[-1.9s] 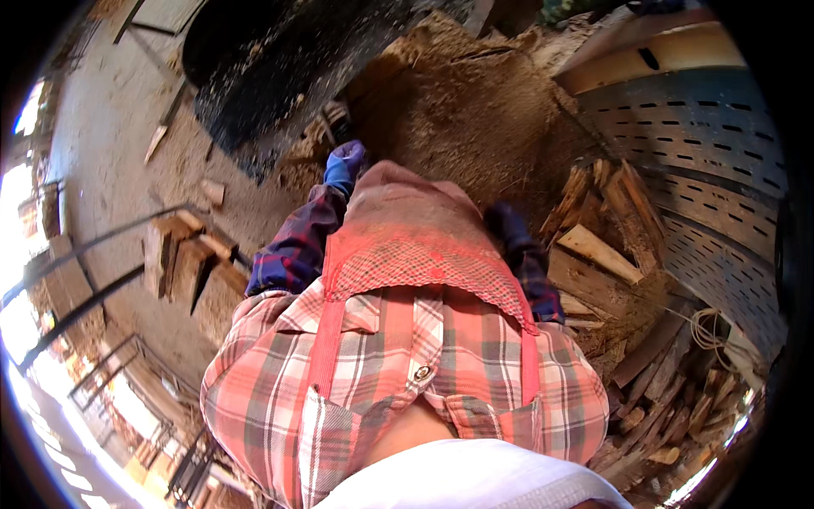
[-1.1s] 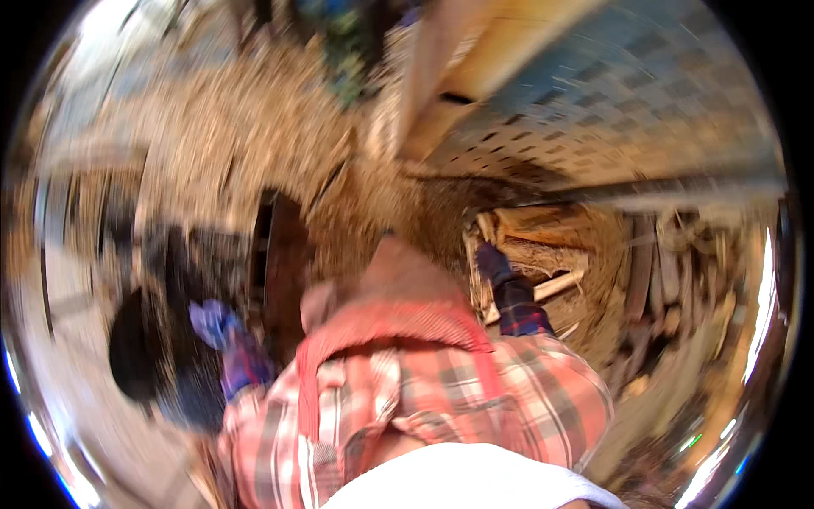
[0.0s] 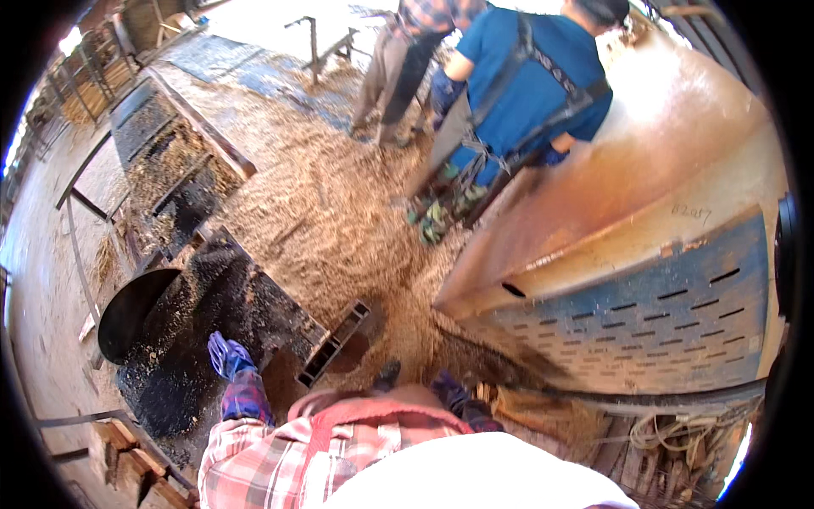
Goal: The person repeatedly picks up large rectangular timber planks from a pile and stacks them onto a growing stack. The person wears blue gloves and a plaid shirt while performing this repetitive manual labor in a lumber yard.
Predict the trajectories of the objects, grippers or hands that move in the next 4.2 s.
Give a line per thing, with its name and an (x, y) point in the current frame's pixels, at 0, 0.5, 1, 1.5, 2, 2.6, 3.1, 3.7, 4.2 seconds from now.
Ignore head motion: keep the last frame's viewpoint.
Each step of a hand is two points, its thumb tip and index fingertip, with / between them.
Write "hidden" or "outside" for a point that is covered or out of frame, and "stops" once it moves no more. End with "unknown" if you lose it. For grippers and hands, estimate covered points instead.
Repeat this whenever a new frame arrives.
left hand: (228, 342)/(216, 332) (227, 359)/(218, 344) (159, 442)/(151, 442) (217, 418)/(205, 405) (216, 391)/(214, 389) (206, 405)/(200, 395) (207, 404)/(199, 386) (203, 402)/(194, 389) (203, 404)/(194, 393)
right hand: (444, 373)/(437, 373) (344, 376)/(338, 382) (334, 377)/(330, 381) (320, 413)/(327, 407) (345, 424)/(349, 426) (341, 413)/(340, 416) (335, 449)/(345, 414) (310, 403)/(313, 402) (256, 405)/(259, 406)

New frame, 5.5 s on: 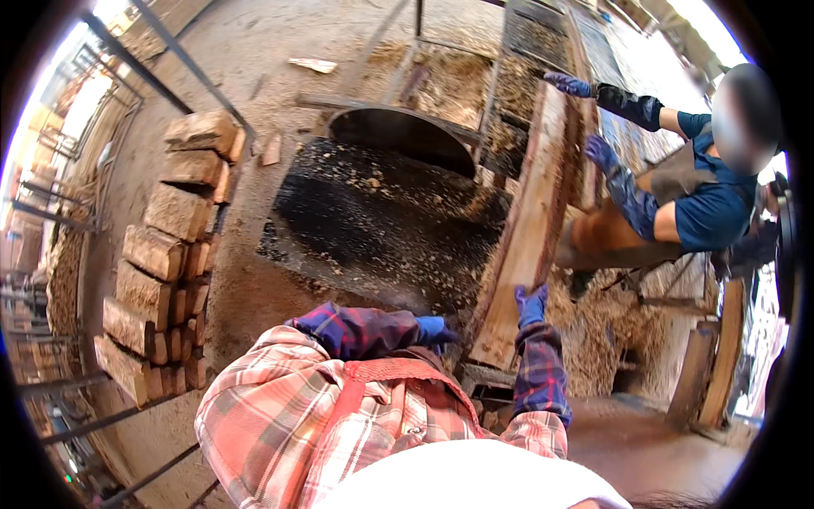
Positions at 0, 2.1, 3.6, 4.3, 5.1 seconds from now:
pale bark-edged plank: (525, 235) outside outside hidden hidden
left hand: (459, 341)/(451, 345) (377, 393)/(376, 385) (420, 448)/(430, 446) (324, 259)/(328, 260) (323, 248)/(317, 245)
right hand: (526, 283)/(540, 281) (413, 480)/(422, 477) (398, 495)/(388, 498) (387, 313)/(386, 318) (385, 330)/(397, 332)

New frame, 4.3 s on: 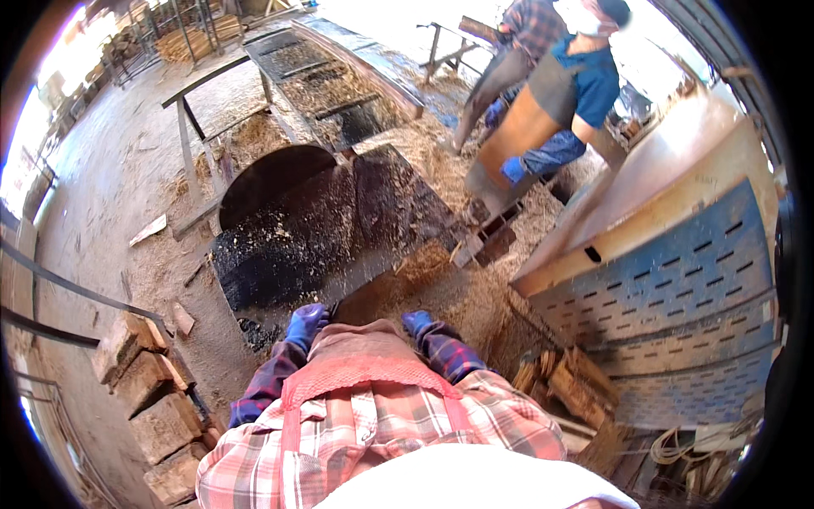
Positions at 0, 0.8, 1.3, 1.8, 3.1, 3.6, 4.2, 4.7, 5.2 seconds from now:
tan timber slab with bark edges: hidden (392, 11) (392, 11) (392, 11) (406, 132) (391, 149) (335, 187) (252, 239) (375, 347)
left hand: (321, 305)/(325, 306) (317, 292)/(308, 297) (315, 302)/(309, 301) (306, 288)/(304, 294) (451, 215)/(407, 212) (440, 221)/(394, 219) (385, 252)/(343, 248) (289, 312)/(260, 296) (349, 360)/(360, 358)
right hand: (400, 319)/(402, 325) (412, 331)/(421, 326) (386, 331)/(388, 329) (370, 318)/(370, 320) (442, 169)/(435, 167) (429, 170)/(423, 173) (391, 182)/(382, 183) (302, 232)/(304, 230) (409, 367)/(414, 354)

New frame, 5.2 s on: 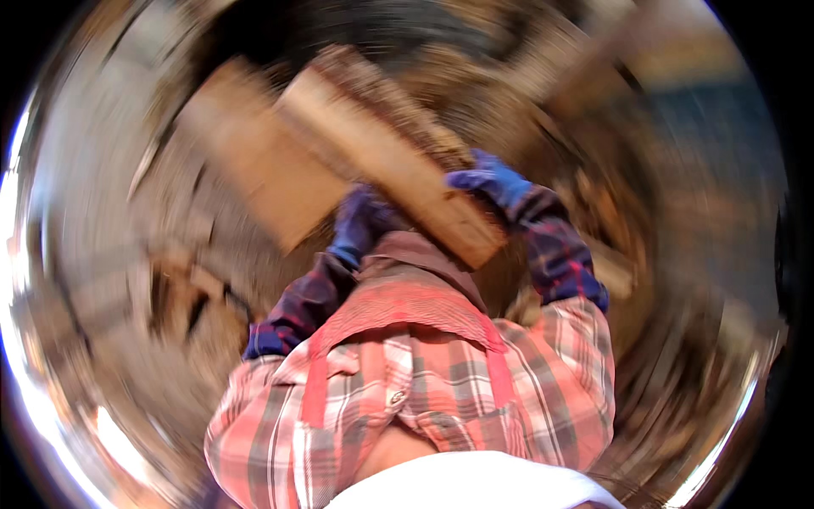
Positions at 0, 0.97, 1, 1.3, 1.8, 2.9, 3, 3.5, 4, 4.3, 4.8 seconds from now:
tan timber slab with bark edges: (392, 153) hidden hidden hidden hidden hidden hidden hidden hidden (602, 250) (602, 250)
wide flat sawn board: (261, 153) (261, 153) (261, 153) (261, 153) (261, 153) (288, 279) hidden hidden hidden hidden hidden
flat sawn board with knots: hidden hidden hidden (348, 33) (387, 78) (324, 223) (317, 238) (182, 330) (138, 331) stops
left hand: (369, 187)/(381, 181) (314, 126)/(305, 119) (308, 127)/(301, 122) (308, 107)/(316, 111) (388, 134)/(387, 140) (307, 302)/(304, 281) (298, 302)/(291, 284) (177, 377)/(178, 359) (240, 306)/(242, 295) (312, 276)/(318, 280) (349, 239)/(355, 246)
right hand: (439, 173)/(440, 158) (446, 146)/(439, 162) (444, 137)/(436, 153) (462, 91)/(440, 98) (453, 109)/(440, 106) (326, 201)/(327, 204) (312, 229)/(317, 232) (131, 385)/(119, 366) (250, 371)/(251, 347) (333, 334)/(336, 311) (425, 266)/(426, 259)

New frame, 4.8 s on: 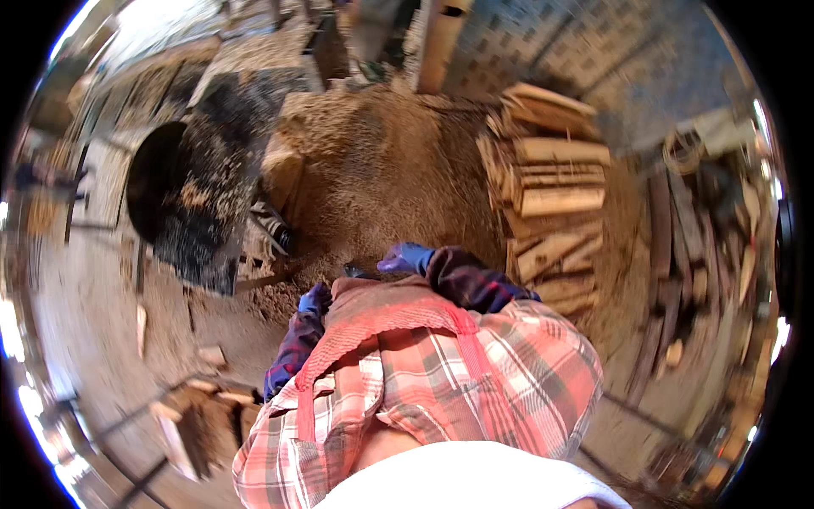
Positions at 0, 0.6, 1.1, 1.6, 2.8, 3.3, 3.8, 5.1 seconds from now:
left hand: (319, 282)/(327, 288) (298, 243)/(298, 239) (333, 226)/(333, 227) (347, 220)/(351, 214) (335, 231)/(342, 221) (346, 225)/(348, 221) (331, 220)/(331, 220) (315, 240)/(316, 243)
right hand: (381, 268)/(384, 264) (434, 240)/(435, 242) (448, 220)/(450, 223) (457, 232)/(457, 230) (440, 226)/(437, 218) (446, 219)/(443, 215) (424, 190)/(422, 189) (367, 180)/(369, 182)

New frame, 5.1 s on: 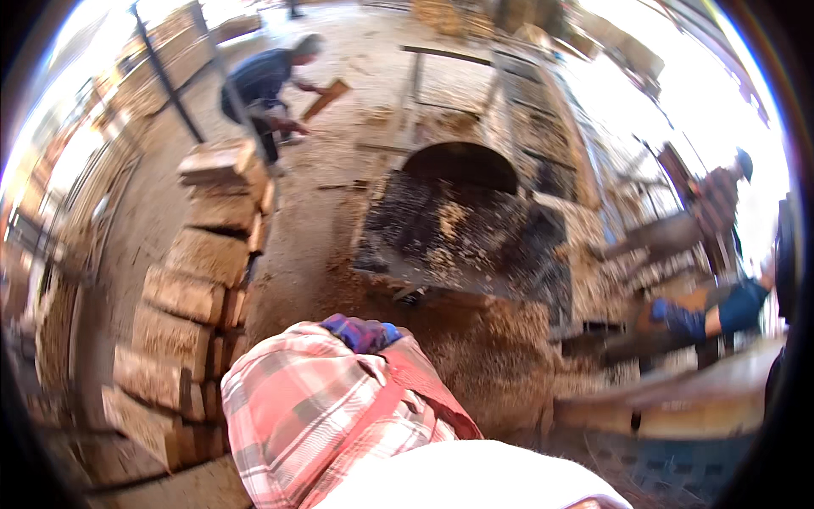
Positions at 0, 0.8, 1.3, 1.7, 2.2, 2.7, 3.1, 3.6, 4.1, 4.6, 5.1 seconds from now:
reddish bark-covered timber slabs: (677, 172) (677, 172) (677, 172) (677, 172) (677, 172) (587, 213) (583, 216) (561, 215) (515, 205) (435, 197) (419, 228)
left hand: (408, 344)/(406, 344) (405, 340)/(401, 343) (437, 268)/(440, 270) (457, 273)/(458, 279) (526, 269)/(523, 276) (576, 287)/(551, 278) (587, 286)/(553, 272) (565, 282)/(531, 266) (514, 271)/(483, 255) (422, 256)/(409, 239) (394, 291)/(404, 305)
right hand: (466, 384)/(465, 385) (463, 383)/(461, 386) (466, 370)/(459, 369) (484, 342)/(481, 341) (615, 263)/(615, 254) (598, 256)/(592, 252) (599, 250)/(588, 257) (581, 243)/(573, 248) (541, 227)/(537, 233) (469, 222)/(469, 222) (450, 273)/(453, 268)

